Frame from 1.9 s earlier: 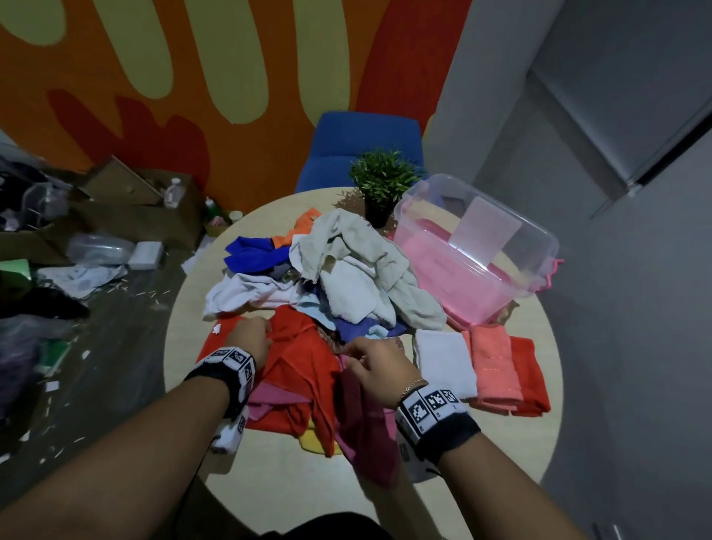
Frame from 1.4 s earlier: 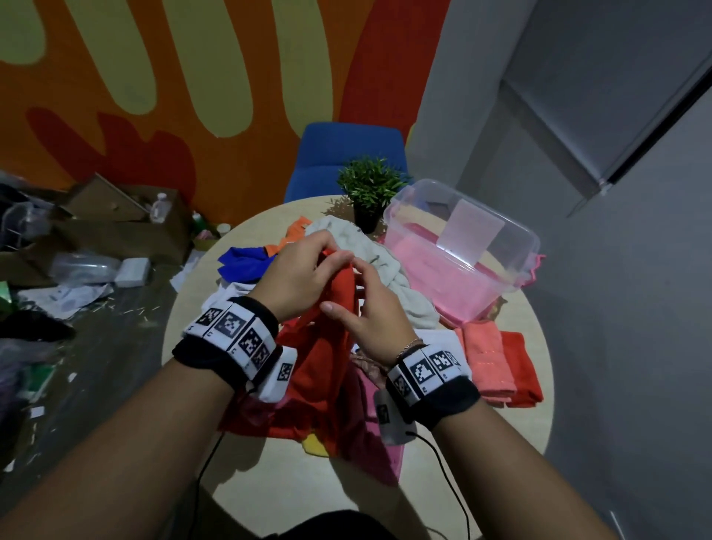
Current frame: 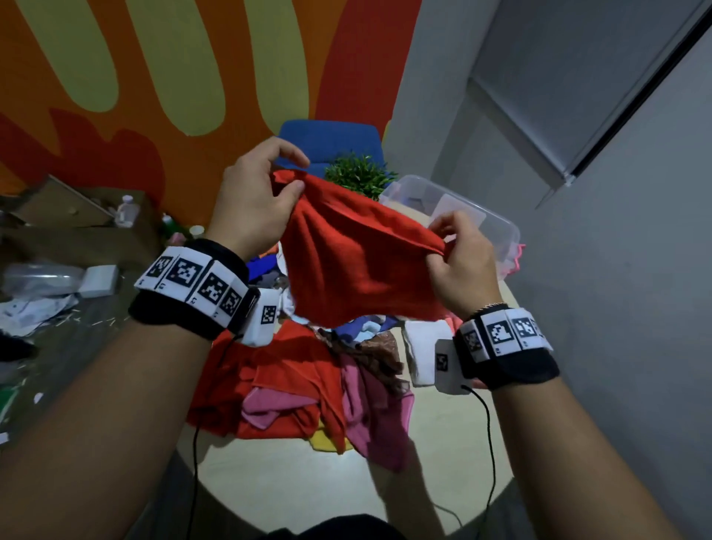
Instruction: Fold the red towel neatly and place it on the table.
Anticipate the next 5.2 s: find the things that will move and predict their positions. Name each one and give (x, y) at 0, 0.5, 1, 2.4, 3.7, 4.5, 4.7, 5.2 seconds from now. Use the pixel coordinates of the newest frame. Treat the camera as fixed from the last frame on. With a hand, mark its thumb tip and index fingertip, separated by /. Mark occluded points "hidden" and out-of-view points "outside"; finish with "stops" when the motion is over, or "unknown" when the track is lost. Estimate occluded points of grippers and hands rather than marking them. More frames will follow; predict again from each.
red towel: (356, 254) (325, 257) (351, 299) (361, 356) (372, 374) (390, 280) (393, 281) (393, 286)
left hand: (302, 180)/(307, 162) (355, 205)/(362, 194) (367, 203)/(372, 203) (303, 310)/(308, 305) (356, 324)/(358, 321) (376, 228)/(371, 221) (384, 235)/(357, 231) (364, 237)/(367, 230)
right hand: (439, 257)/(431, 235) (374, 272)/(381, 247) (366, 281)/(366, 272) (425, 328)/(427, 321) (361, 346)/(357, 305) (432, 244)/(438, 238) (437, 239)/(448, 235) (436, 245)/(439, 235)

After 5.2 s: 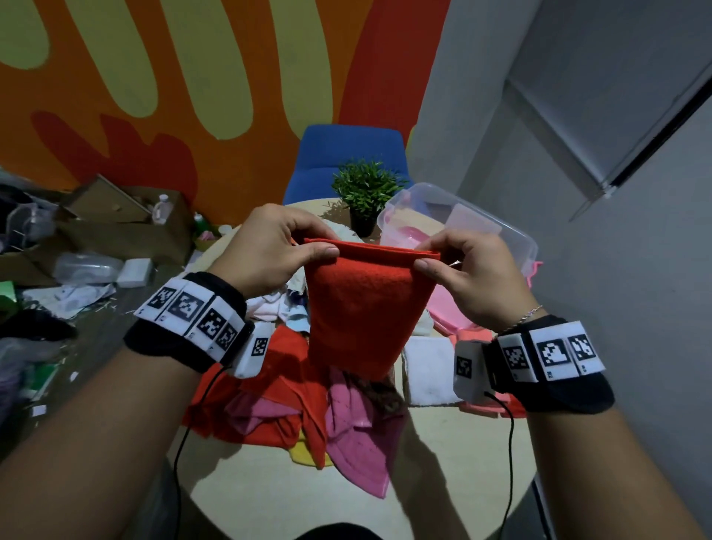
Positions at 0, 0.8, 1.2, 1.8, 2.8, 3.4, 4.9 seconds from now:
red towel: (363, 304) (348, 396) (350, 380) (352, 371) (348, 376) (354, 375) (519, 354)
left hand: (336, 250)/(338, 243) (318, 409)/(317, 405) (324, 346)/(321, 348) (332, 415)/(348, 388) (322, 364)/(322, 357) (346, 372)/(354, 357) (435, 389)/(418, 353)
right hand: (414, 263)/(413, 253) (388, 409)/(380, 414) (394, 352)/(389, 353) (358, 435)/(361, 390) (369, 363)/(373, 356) (350, 377)/(356, 344) (517, 364)/(526, 339)

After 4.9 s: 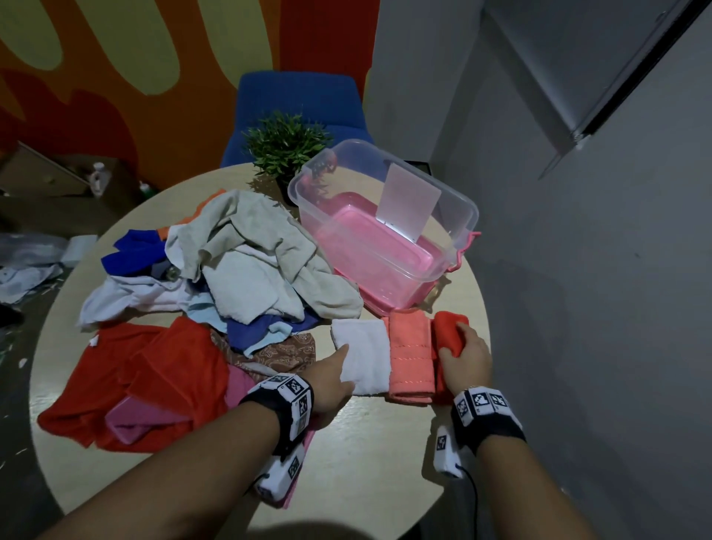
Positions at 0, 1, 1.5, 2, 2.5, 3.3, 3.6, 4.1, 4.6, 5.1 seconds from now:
red towel: (448, 340) (409, 363) stops
red towel: (178, 370) (180, 360) (212, 396) (216, 314) (222, 277) (231, 356) (234, 368) (236, 379) (230, 383) (230, 349)
left hand: (355, 381)/(343, 340) (219, 361)/(234, 353) (196, 353)/(201, 351) (148, 293)/(158, 266) (58, 208)/(66, 193) (129, 250)/(139, 250) (149, 327)/(148, 323) (155, 410)/(152, 404) (185, 343)/(171, 341) (182, 323)/(183, 272)
right hand: (448, 349)/(462, 320) (312, 370)/(308, 369) (202, 408)/(222, 381) (273, 294)/(244, 266) (299, 208)/(281, 215) (320, 261)/(308, 261) (322, 344)/(306, 345) (313, 412)/(310, 422) (252, 372)/(250, 371) (209, 318)/(194, 273)

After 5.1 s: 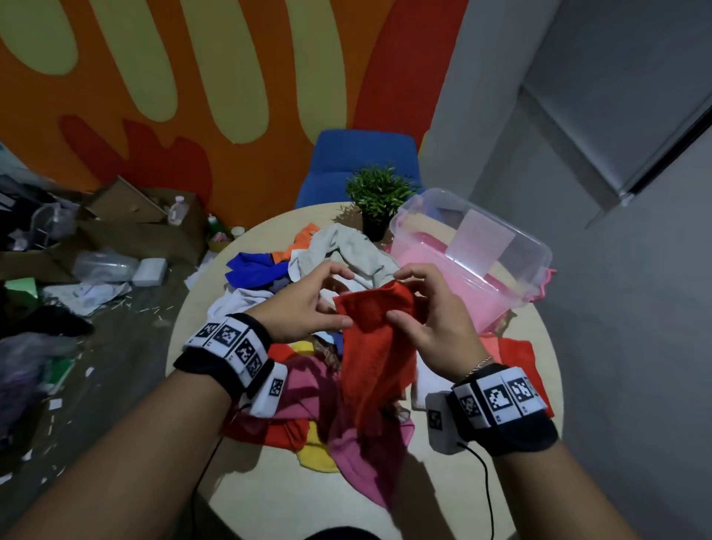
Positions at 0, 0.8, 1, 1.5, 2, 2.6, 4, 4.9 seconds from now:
red towel: (375, 347) (385, 329) (376, 316) (403, 316) (394, 312) (385, 285) (358, 385) (362, 395)
left hand: (354, 320)/(354, 280) (378, 295)/(365, 268) (372, 279)/(356, 248) (365, 257)/(361, 259) (357, 247)/(353, 245) (354, 215)/(362, 217) (328, 348)/(326, 344) (350, 386)/(351, 379)
right hand: (389, 314)/(396, 277) (426, 302)/(424, 292) (430, 294)/(422, 284) (427, 269)/(436, 263) (431, 264)/(446, 261) (437, 226)/(442, 237) (383, 372)/(383, 362) (389, 394)/(387, 388)

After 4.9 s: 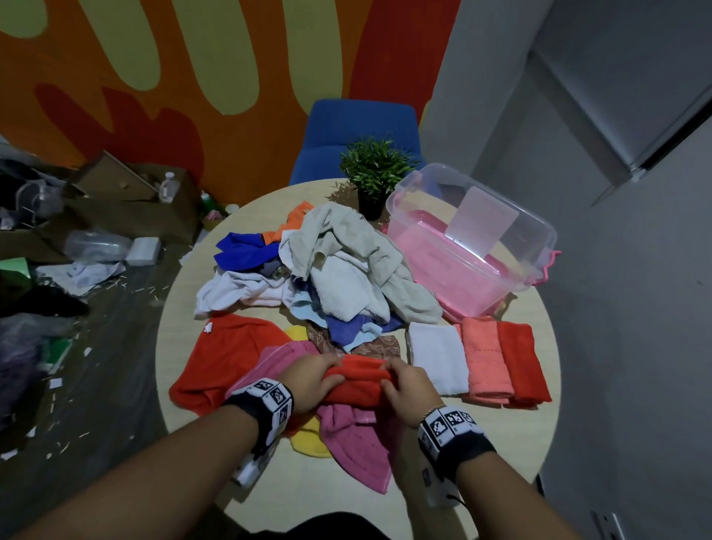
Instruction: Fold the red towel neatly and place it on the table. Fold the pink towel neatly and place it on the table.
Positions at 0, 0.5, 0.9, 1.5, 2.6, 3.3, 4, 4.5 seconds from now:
red towel: (356, 381) (350, 371) (346, 377) (358, 360) (518, 336) (520, 343) (521, 343) (522, 361)
pink towel: (358, 443) (358, 443) (358, 443) (358, 443) (358, 443) (358, 443) (358, 443) (364, 424)
left hand: (343, 372)/(345, 365) (346, 351)/(343, 341) (349, 361)/(346, 358) (363, 361)/(360, 352) (433, 380)/(428, 349) (425, 381)/(425, 355) (424, 383)/(426, 358) (338, 363)/(357, 362)
right hand: (383, 380)/(381, 374) (358, 370)/(369, 357) (359, 373)/(356, 348) (375, 366)/(375, 350) (504, 345)/(514, 326) (529, 364)/(524, 342) (500, 359)/(510, 333) (469, 347)/(465, 343)

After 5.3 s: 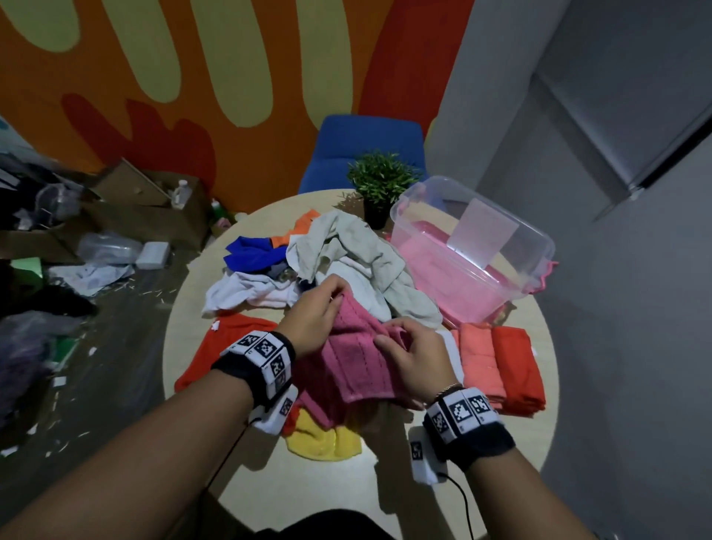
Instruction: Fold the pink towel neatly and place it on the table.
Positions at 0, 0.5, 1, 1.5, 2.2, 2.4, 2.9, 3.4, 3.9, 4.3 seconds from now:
pink towel: (358, 354) (372, 330) (357, 315) (362, 283) (381, 285) (389, 266) (392, 207) (365, 331) (348, 359) (340, 366)
left hand: (342, 297)/(348, 298) (359, 334)/(366, 327) (351, 282)/(351, 256) (307, 201)/(312, 203) (370, 253)/(387, 241) (367, 258)/(368, 248) (292, 138)/(305, 129) (320, 314)/(298, 320) (284, 320)/(279, 327) (294, 344)/(283, 331)
right hand: (377, 337)/(380, 332) (398, 309)/(392, 308) (398, 323)/(410, 309) (464, 251)/(467, 249) (415, 232)/(414, 187) (481, 193)/(474, 185) (508, 155)/(501, 160) (454, 307)/(453, 324) (418, 319)/(422, 330) (397, 369)/(406, 363)

